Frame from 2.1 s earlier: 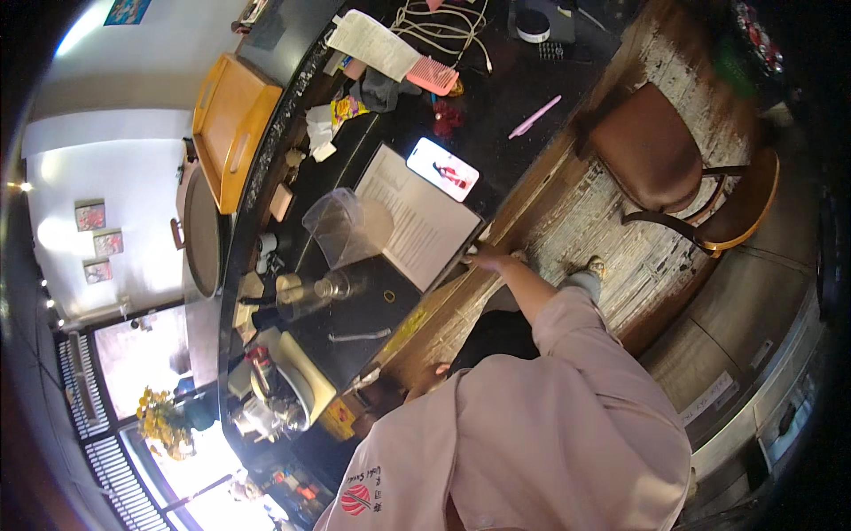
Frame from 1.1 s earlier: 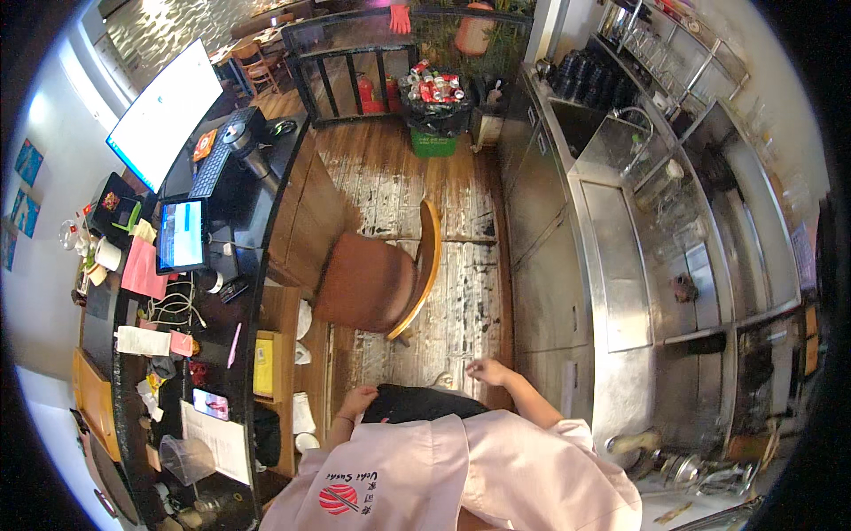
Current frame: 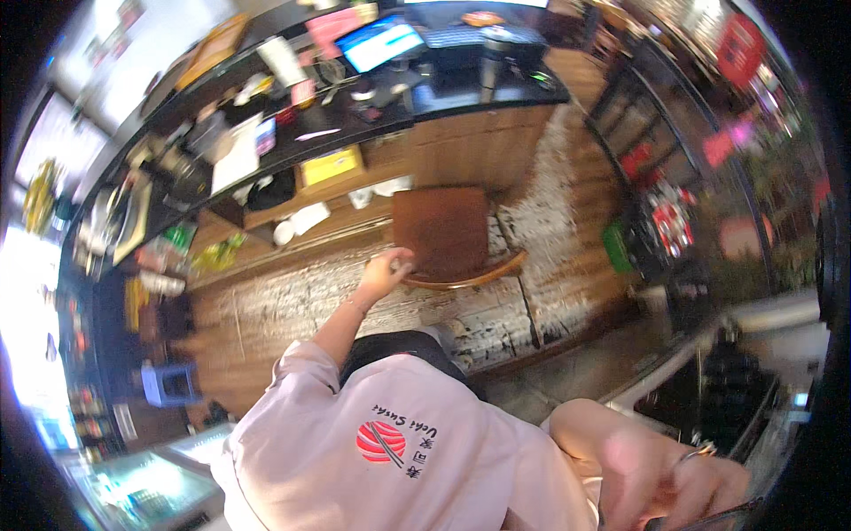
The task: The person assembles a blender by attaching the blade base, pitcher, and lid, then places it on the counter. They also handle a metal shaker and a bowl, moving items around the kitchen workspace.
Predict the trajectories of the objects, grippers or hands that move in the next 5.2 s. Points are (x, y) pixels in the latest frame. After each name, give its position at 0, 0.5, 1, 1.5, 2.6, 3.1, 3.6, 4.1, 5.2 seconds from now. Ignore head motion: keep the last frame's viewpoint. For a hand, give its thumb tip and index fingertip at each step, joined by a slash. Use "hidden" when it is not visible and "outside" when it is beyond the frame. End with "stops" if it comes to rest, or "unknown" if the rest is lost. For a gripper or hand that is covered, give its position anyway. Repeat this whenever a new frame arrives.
gray cleaning cloth: (274, 89) (274, 89) (274, 89) (274, 89) (172, 202) (168, 295) (168, 329) (152, 351) (96, 265)
left hand: (405, 270)/(405, 259) (322, 410)/(322, 413) (262, 341)/(266, 341) (300, 382)/(305, 387) (257, 323)/(260, 323) (175, 327)/(182, 323) (152, 347)/(160, 339) (134, 360)/(140, 355) (112, 341)/(115, 339)
right hand: outside outside/(227, 530) (187, 295)/(181, 288) (264, 130)/(266, 124) (171, 200)/(162, 200) (139, 267)/(133, 265) (149, 301)/(152, 308) (150, 327)/(155, 333) (104, 272)/(101, 260)

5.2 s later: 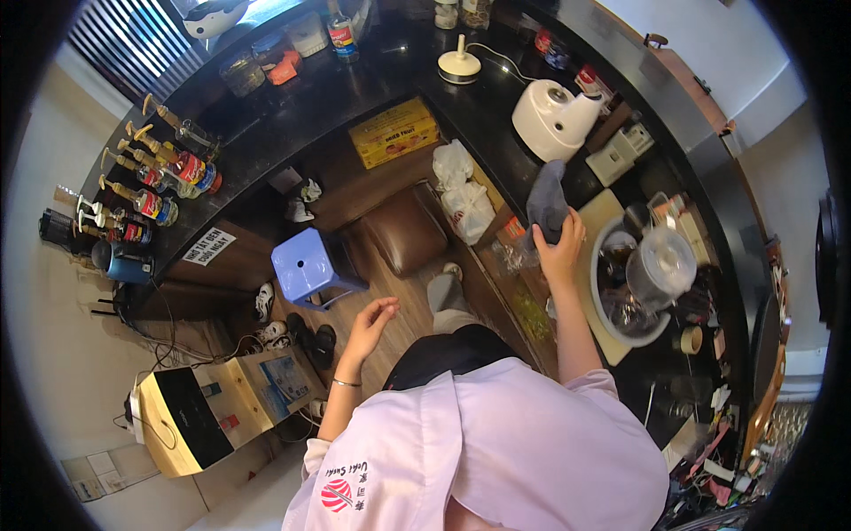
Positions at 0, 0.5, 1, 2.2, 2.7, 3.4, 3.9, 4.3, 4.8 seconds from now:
gray cleaning cloth: (547, 202) (529, 177) (516, 161) (494, 116) (471, 273) (613, 416) (640, 403) (640, 392) (641, 396)
left hand: (392, 308)/(396, 300) (372, 245)/(375, 244) (411, 203)/(414, 205) (390, 220)/(396, 221) (361, 208)/(368, 210) (495, 170)/(499, 139) (445, 189)/(442, 179) (374, 289)/(367, 286) (468, 232)/(468, 230)
right hand: (533, 229)/(557, 211) (510, 174)/(518, 155) (505, 171)/(513, 152) (463, 131)/(470, 122) (455, 246)/(472, 255) (640, 403)/(636, 423) (633, 369)/(643, 371) (632, 356)/(636, 357) (645, 369)/(646, 369)

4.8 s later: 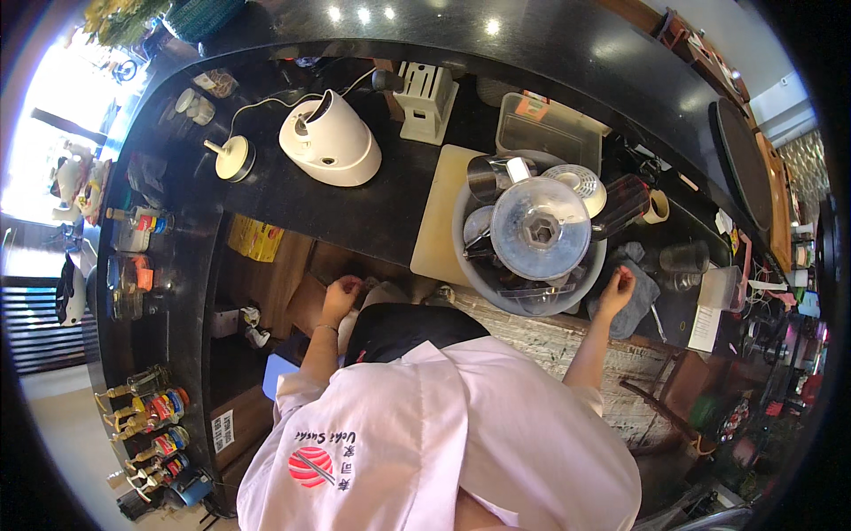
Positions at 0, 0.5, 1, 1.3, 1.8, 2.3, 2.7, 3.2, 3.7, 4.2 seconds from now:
clear plastic pitcher with white handle: (540, 228) (540, 227) (551, 226) (554, 236) (335, 191) (193, 148) (228, 148) (230, 154) stops
left hand: (360, 285)/(360, 281) (365, 267)/(365, 265) (346, 227)/(348, 225) (357, 231)/(360, 224) (257, 187)/(266, 141) (168, 177)/(175, 183) (207, 162)/(212, 171) (203, 165)/(206, 167) (204, 154)/(206, 147) (204, 164)/(204, 161)
right hand: (618, 268)/(620, 266) (542, 286)/(578, 201) (541, 281)/(559, 204) (533, 298)/(631, 220) (411, 167)/(334, 166) (333, 176)/(306, 201) (374, 181)/(341, 197) (371, 177)/(343, 195) (365, 183)/(340, 199) (368, 187)/(347, 201)

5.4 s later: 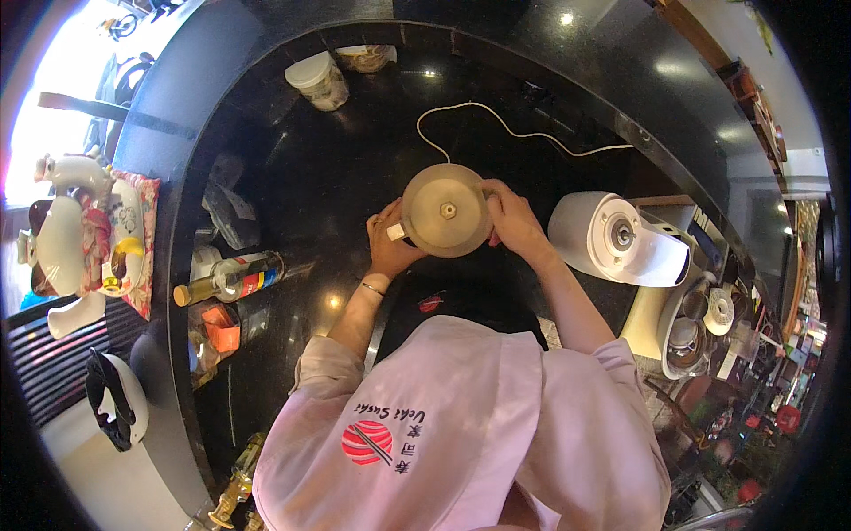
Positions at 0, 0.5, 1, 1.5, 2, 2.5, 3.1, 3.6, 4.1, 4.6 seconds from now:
clear plastic pitcher with white handle: (447, 210) (448, 214) (456, 214) (445, 194) (431, 184) (431, 181) (464, 197) (442, 194) (461, 197) (461, 197)
round cream motor base with spindle and cord: (447, 215) (449, 218) (458, 218) (460, 211) (494, 219) stops
cream slotted strainer basket: (718, 312) (718, 312) (718, 312) (718, 312) (720, 316) (727, 311) (487, 194) (446, 187) (438, 171) (450, 182)
left hand: (435, 246)/(415, 204) (432, 247)/(421, 217) (425, 249)/(404, 211) (423, 232)/(407, 205) (406, 216)/(393, 200) (391, 197)/(381, 185) (402, 189)/(411, 162) (427, 187)/(417, 153) (464, 191)/(467, 157) (458, 201)/(461, 178)
right hand: (489, 196)/(482, 189) (494, 203)/(485, 196) (493, 208)/(487, 199) (495, 199)/(496, 180) (732, 312)/(734, 320) (742, 314)/(740, 304) (505, 253)/(496, 244) (464, 255)/(456, 219) (545, 299)/(550, 280) (589, 304)/(594, 289)

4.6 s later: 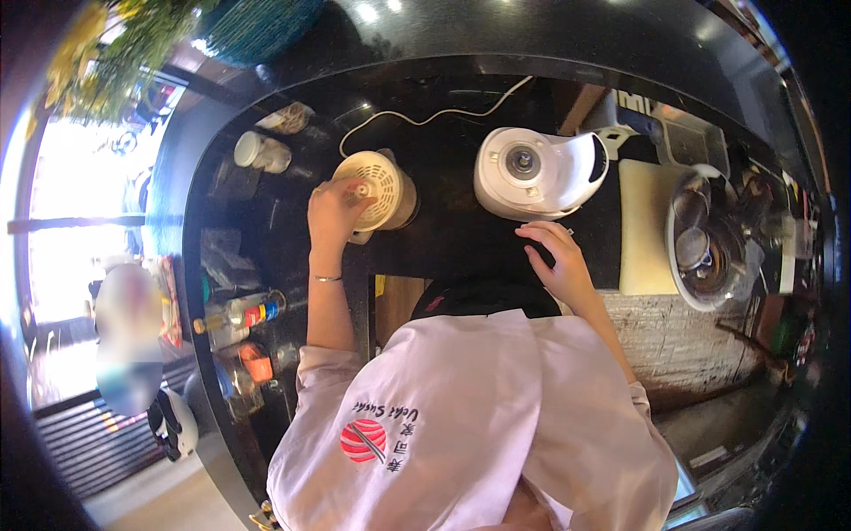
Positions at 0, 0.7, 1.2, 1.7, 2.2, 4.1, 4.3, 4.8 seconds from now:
dark plastic reamer cone: hidden hidden hidden (714, 187) (738, 168) (371, 191) (372, 193) (378, 191)
left hand: (368, 203)/(361, 184) (376, 206)/(369, 184) (404, 191)/(377, 152) (395, 189)/(371, 154) (389, 182)/(364, 153) (378, 214)/(365, 177) (378, 213)/(366, 176) (394, 148)/(360, 117)
right hand: (528, 250)/(523, 232) (520, 250)/(510, 234) (713, 181)/(719, 166) (725, 186)/(722, 181) (746, 176)/(751, 170) (493, 232)/(486, 207) (489, 236)/(483, 212) (502, 242)/(498, 217)

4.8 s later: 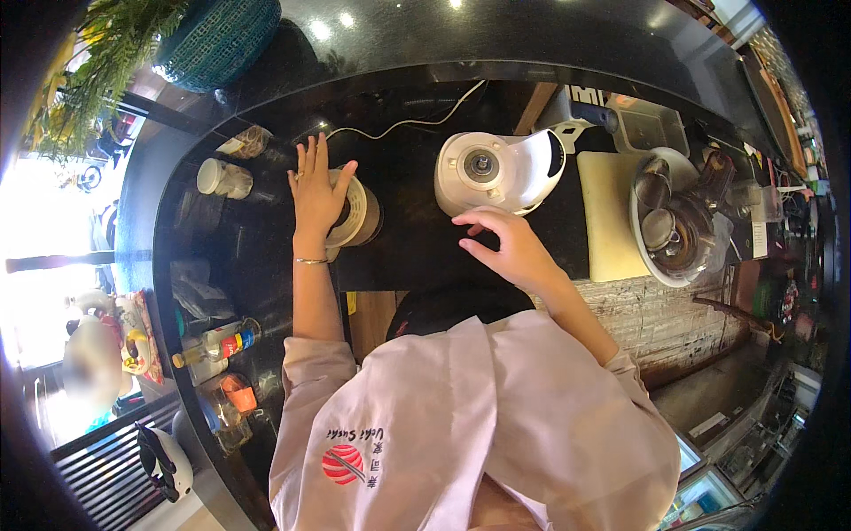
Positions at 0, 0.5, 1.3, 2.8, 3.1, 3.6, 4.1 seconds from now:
clear plastic pitcher with white handle: (356, 212) (356, 212) (356, 212) (337, 212) (335, 212) (347, 207) (341, 202)
clear round plastic lid: hidden hidden (705, 257) (319, 213) (320, 211) (336, 207) (329, 201)
left hand: (352, 164)/(317, 135) (358, 174)/(329, 140) (328, 190)/(329, 181) (315, 226)/(299, 210) (316, 221)/(297, 203) (362, 246)/(339, 241) (351, 243)/(332, 234)
right hand: (467, 246)/(460, 222) (485, 240)/(477, 217) (702, 257)/(711, 268) (372, 230)/(356, 219) (375, 216)/(363, 207) (431, 248)/(420, 228) (437, 255)/(428, 242)

